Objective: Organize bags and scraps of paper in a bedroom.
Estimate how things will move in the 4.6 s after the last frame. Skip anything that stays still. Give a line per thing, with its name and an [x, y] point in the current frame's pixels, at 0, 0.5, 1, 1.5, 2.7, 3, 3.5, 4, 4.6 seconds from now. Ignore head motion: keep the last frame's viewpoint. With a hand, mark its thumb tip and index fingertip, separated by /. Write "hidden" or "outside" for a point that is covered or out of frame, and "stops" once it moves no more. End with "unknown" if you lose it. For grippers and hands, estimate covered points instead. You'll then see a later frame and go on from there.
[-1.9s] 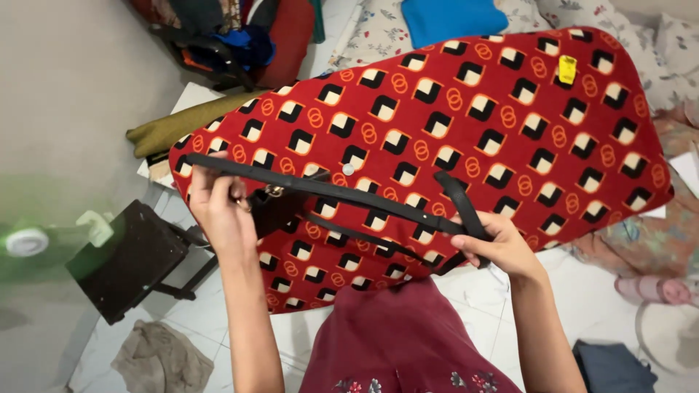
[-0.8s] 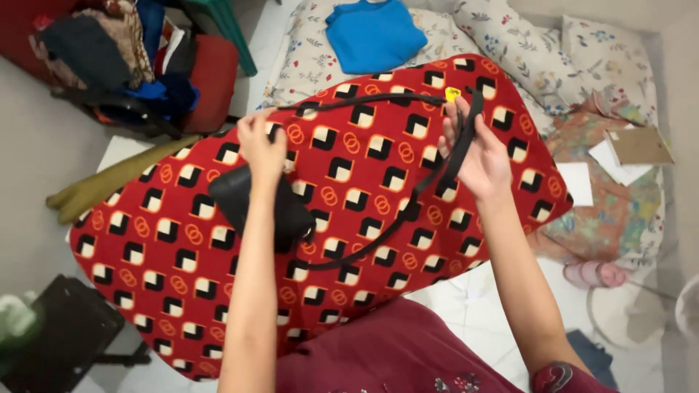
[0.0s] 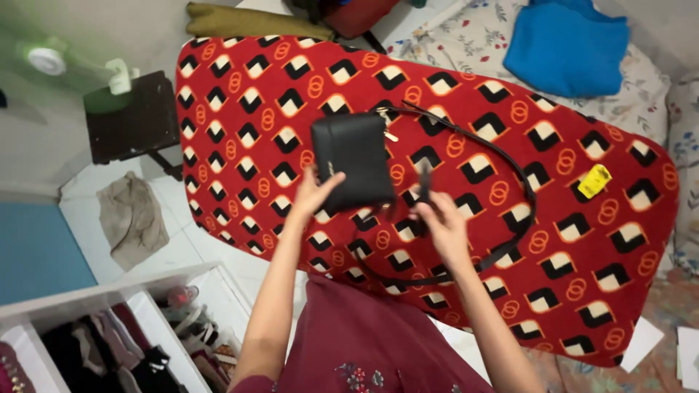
black leather shoulder bag with strap: [353, 159] [353, 182] [346, 189] [346, 190] [341, 187] [342, 176] [339, 178] [338, 186] [329, 185]
left hand: [342, 175]/[322, 163] [350, 199]/[344, 194] [332, 199]/[340, 192] [332, 197]/[344, 192] [320, 189]/[341, 188] [320, 182]/[341, 180] [318, 185]/[336, 182] [323, 195]/[320, 190] [371, 220]/[368, 216]
right hand: [422, 204]/[420, 189] [380, 177]/[375, 169] [393, 176]/[394, 164] [383, 174]/[387, 160] [401, 184]/[398, 174] [372, 217]/[397, 203] [400, 215]/[400, 208] [401, 210]/[403, 216] [398, 218]/[400, 214]

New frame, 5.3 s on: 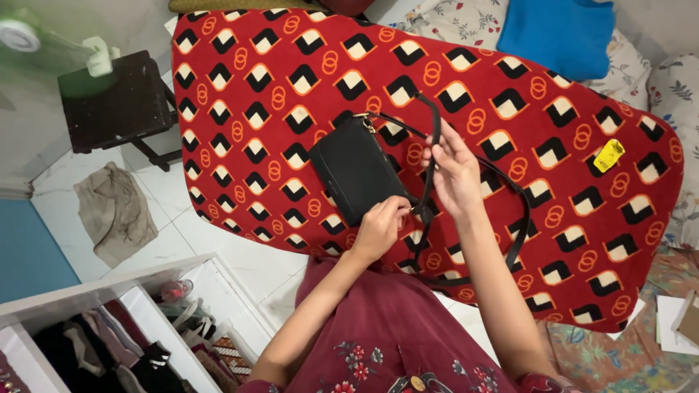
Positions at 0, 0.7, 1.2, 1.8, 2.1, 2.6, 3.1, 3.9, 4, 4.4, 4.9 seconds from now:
black leather shoulder bag with strap: [358, 170] [353, 177] [351, 171] [353, 180] [352, 182] [356, 182] [352, 184] stops
left hand: [402, 211]/[407, 207] [419, 219]/[408, 202] [415, 211]/[403, 196] [404, 214]/[401, 201] [397, 222]/[400, 212] [408, 222]/[410, 210] [408, 218]/[409, 208] [408, 216]/[409, 208] [409, 216]/[409, 208] [409, 217]/[412, 206] [367, 181]/[352, 162]
right hand: [437, 148]/[438, 120] [385, 140]/[386, 114] [374, 112]/[367, 98] [386, 133]/[377, 126] [396, 143]/[384, 137] [401, 142]/[389, 134] [422, 174]/[424, 152] [435, 165]/[428, 175] [436, 165]/[429, 175] [449, 159]/[438, 173] [395, 199]/[412, 197]

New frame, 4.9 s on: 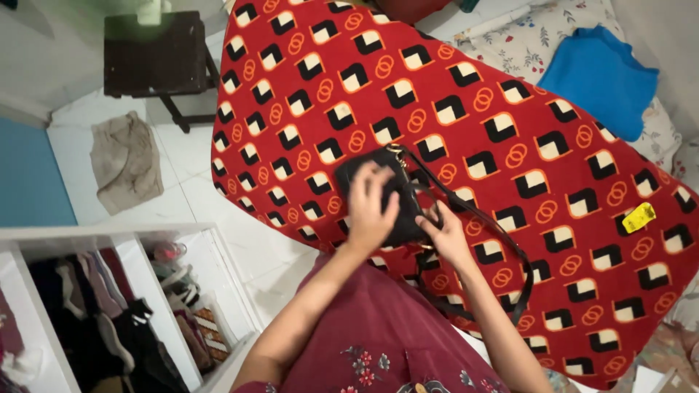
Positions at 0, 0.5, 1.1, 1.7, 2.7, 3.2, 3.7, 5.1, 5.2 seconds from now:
black leather shoulder bag with strap: [380, 196] [383, 206] [371, 206] [365, 259] [366, 254] [366, 266] [368, 265] [362, 246] [361, 245]
left hand: [401, 197]/[392, 174] [397, 190]/[396, 169] [394, 238]/[395, 209] [389, 217]/[399, 238] [385, 223]/[391, 226] [385, 229]/[379, 227] [380, 227]/[377, 222] [383, 247]/[383, 236] [383, 247]/[384, 236]
right hand: [419, 219]/[436, 221] [411, 251]/[425, 252] [464, 244]/[468, 261] [430, 196]/[454, 214] [410, 233]/[419, 204] [419, 219]/[421, 203] [408, 229]/[403, 229] [402, 251]/[400, 233] [398, 255]/[400, 233]

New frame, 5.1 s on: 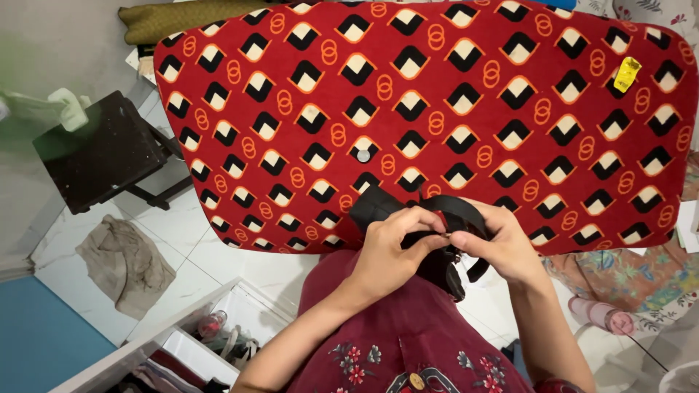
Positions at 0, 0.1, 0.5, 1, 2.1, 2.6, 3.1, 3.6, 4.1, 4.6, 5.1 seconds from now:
black leather shoulder bag with strap: [417, 245] [417, 245] [421, 250] [431, 233] [428, 251] [432, 257] [428, 242] [408, 209] [407, 205] stops
left hand: [441, 238]/[436, 228] [442, 238]/[438, 227] [433, 231]/[426, 220] [446, 230]/[438, 198] [416, 185]/[422, 195] [426, 188]/[435, 193] [421, 185]/[430, 187] [422, 163]/[417, 152] [415, 159]/[415, 147] [421, 164]/[420, 148] [403, 154]/[403, 153]
right hand: [455, 229]/[442, 212] [454, 235]/[442, 212] [464, 219]/[450, 214] [456, 206]/[456, 200] [453, 183]/[443, 183] [463, 185]/[453, 170] [443, 190]/[438, 187] [431, 169]/[433, 166] [425, 170]/[424, 165] [432, 151]/[424, 144] [437, 162]/[438, 161]

